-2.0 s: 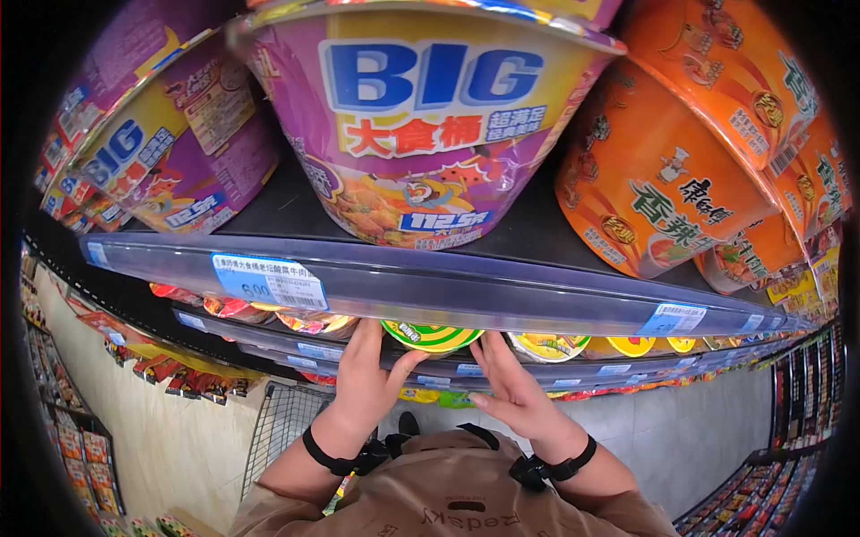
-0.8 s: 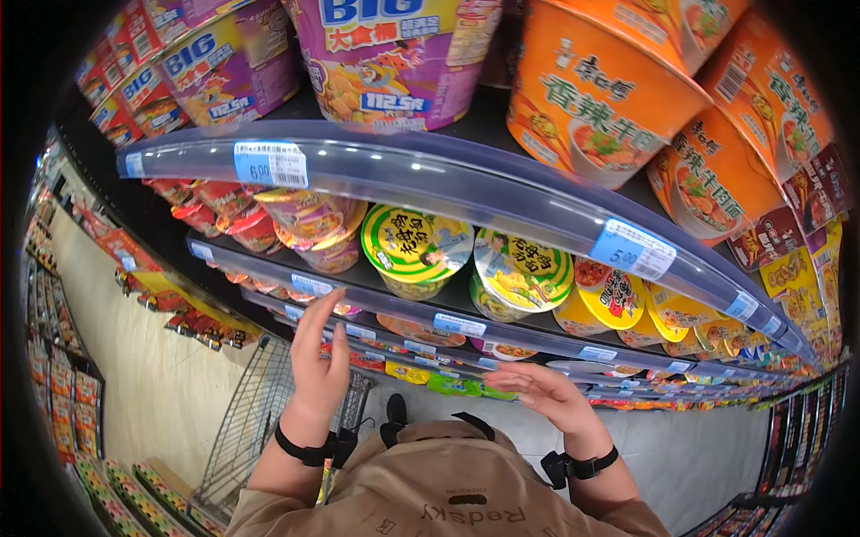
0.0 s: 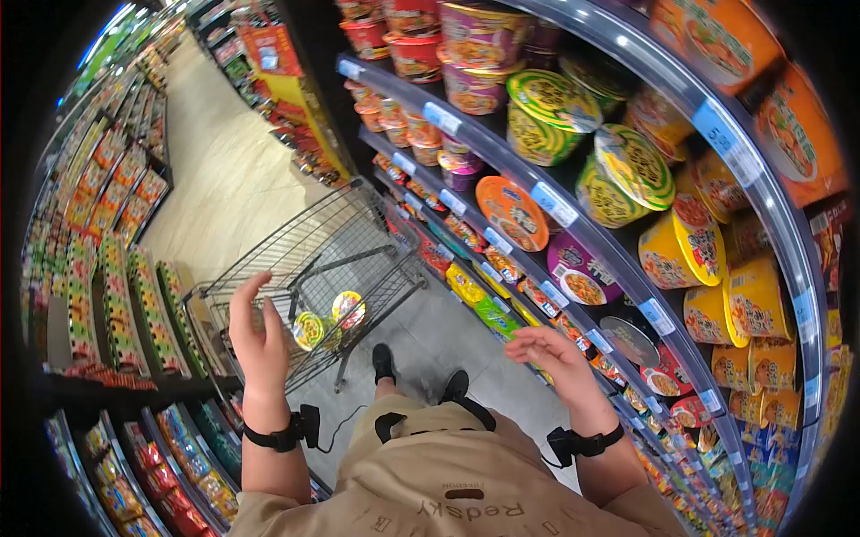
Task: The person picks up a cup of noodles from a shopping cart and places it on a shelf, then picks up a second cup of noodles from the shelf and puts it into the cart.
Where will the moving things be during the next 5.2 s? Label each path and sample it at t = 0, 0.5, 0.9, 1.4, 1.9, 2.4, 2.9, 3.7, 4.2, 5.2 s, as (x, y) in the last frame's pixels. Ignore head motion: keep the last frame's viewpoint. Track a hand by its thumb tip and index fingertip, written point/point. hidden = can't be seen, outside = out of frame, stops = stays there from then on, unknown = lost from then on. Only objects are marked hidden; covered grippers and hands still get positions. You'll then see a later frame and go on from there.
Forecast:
green and yellow noodle cup: (308, 329) (308, 329) (308, 329) (308, 329) (308, 329) (310, 328) (255, 323) (211, 372) (290, 340) (589, 150)
left hand: (266, 303)/(265, 278) (189, 378)/(181, 360) (175, 397)/(168, 385) (204, 371)/(200, 357) (278, 343)/(277, 338) (301, 341)/(301, 338) (245, 345)/(239, 305) (213, 397)/(196, 346) (285, 383)/(277, 307) (545, 226)/(522, 133)
right hand: (530, 352)/(515, 335) (392, 342)/(380, 334) (272, 346)/(266, 336) (265, 337)/(267, 321) (308, 315)/(313, 311) (313, 328)/(323, 318) (273, 311)/(279, 326) (210, 380)/(229, 357) (293, 361)/(316, 324) (578, 231)/(621, 176)

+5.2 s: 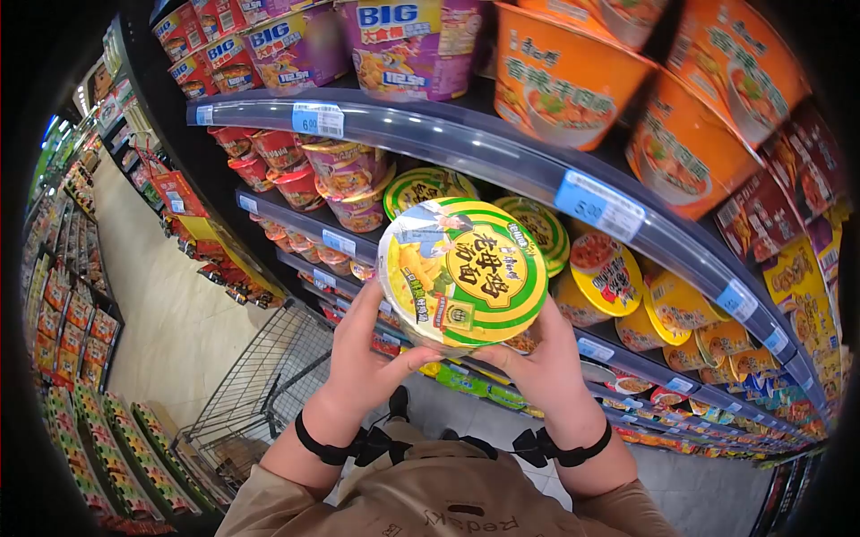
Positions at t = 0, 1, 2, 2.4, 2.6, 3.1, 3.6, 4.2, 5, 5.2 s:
green and yellow noodle cup: (461, 273) (417, 207) (436, 178) stops
yellow tomato noodle cup: (319, 418) (319, 418) (319, 418) (319, 418) (319, 418) (319, 418) (319, 418) (319, 418) (307, 416) (281, 415)
left hand: (441, 356)/(399, 276) (414, 220)/(402, 182) (315, 395)/(299, 355) (269, 467)/(244, 441) (247, 486)/(223, 465) (197, 534)/(178, 520) (202, 530)/(186, 516) (268, 452)/(267, 444) (291, 426)/(296, 424) (262, 431)/(263, 421)
right hand: (469, 353)/(499, 278) (448, 215)/(457, 202) (530, 386)/(520, 367) (487, 426)/(474, 412) (454, 445)/(439, 430) (291, 506)/(278, 493) (260, 507)/(252, 496) (290, 407)/(291, 401) (309, 407)/(323, 411) (294, 399)/(300, 406)

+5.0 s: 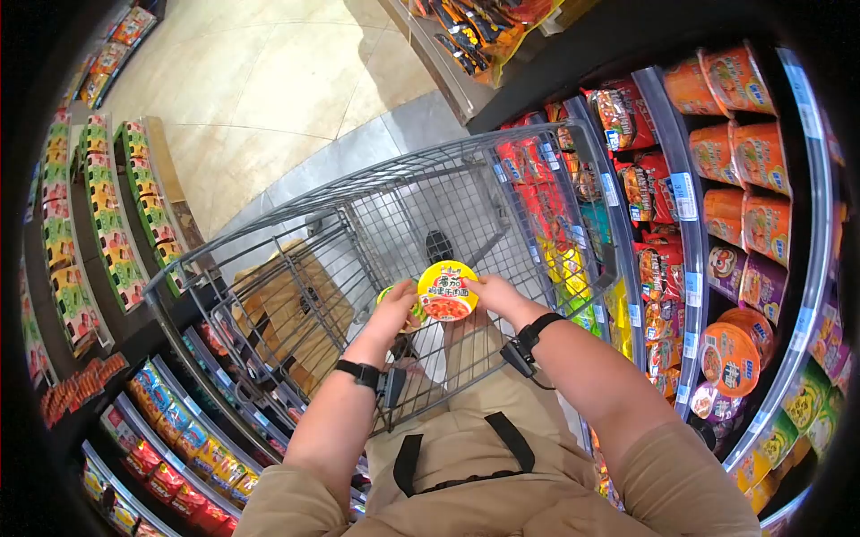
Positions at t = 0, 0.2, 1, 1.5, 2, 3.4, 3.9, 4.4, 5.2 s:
yellow tomato noodle cup: (447, 291) (434, 302) outside outside outside (764, 494) (762, 491) (777, 479) (777, 479)
left hand: (414, 298)/(409, 283) (388, 327)/(386, 293) outside outside outside (755, 505)/(779, 482) (762, 494)/(777, 474) (748, 505)/(770, 497) outside
right hand: (461, 283)/(470, 292) (470, 282)/(464, 289) outside outside outside/(669, 525) (750, 502)/(761, 496) (748, 499)/(762, 494) (710, 520)/(727, 514) (663, 536)/(677, 530)

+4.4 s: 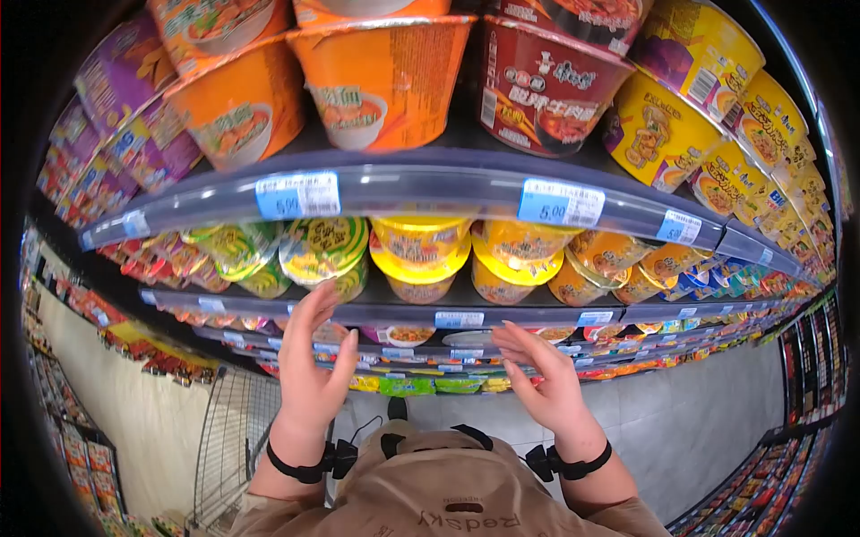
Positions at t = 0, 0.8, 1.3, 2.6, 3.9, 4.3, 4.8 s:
green and yellow noodle cup: (292, 493) (292, 493) (292, 493) (292, 493) (264, 492) (220, 509) outside
left hand: (346, 339)/(325, 284) (270, 533)/(240, 516) outside (276, 519)/(276, 513) (259, 506)/(253, 498) (221, 532)/(208, 516) outside
right hand: (508, 366)/(507, 322) (403, 478)/(384, 461) outside (266, 487)/(268, 483) (267, 485)/(277, 477) (220, 497)/(224, 487) outside/(201, 531)

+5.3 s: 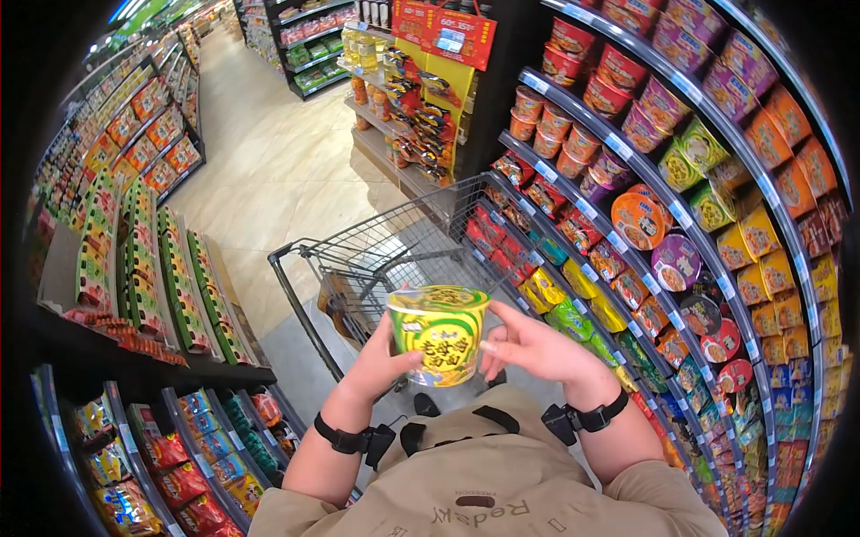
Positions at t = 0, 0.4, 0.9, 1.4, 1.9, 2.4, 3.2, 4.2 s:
green and yellow noodle cup: (438, 334) (572, 353) (686, 376) (709, 364) (740, 281) (740, 213) (734, 206) (735, 193)
left hand: (430, 359)/(409, 293) (559, 356)/(550, 314) (678, 374)/(671, 344) (697, 378)/(700, 339) (713, 298)/(719, 250) (720, 222)/(718, 186) (723, 211)/(722, 184) (718, 198)/(721, 167)
right hand: (485, 341)/(476, 309) (601, 366)/(583, 328) (696, 389)/(689, 369) (710, 387)/(708, 365) (745, 321)/(757, 288) (746, 245)/(755, 223) (735, 236)/(745, 218) (744, 246)/(749, 220)

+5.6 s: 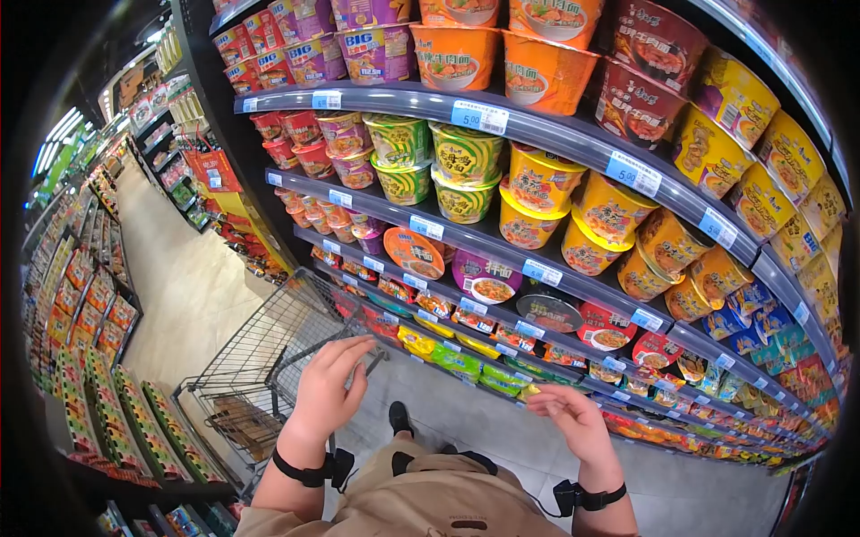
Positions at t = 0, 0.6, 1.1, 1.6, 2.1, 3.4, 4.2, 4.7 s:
green and yellow noodle cup: (399, 140) (399, 140) (399, 140) (386, 149) (382, 145) (323, 344) (191, 392) (237, 414)
left hand: (361, 369)/(372, 344) (348, 313)/(354, 288) (343, 192)/(346, 161) (368, 168)/(373, 137) (348, 185)/(349, 148) (325, 384)/(284, 319) (186, 410)/(186, 390) (230, 417)/(233, 415)
right hand: (550, 406)/(539, 389) (516, 354)/(505, 339) (425, 224)/(421, 194) (398, 178)/(407, 154) (400, 205)/(391, 178) (353, 362)/(350, 317) (217, 406)/(195, 360) (244, 407)/(251, 407)

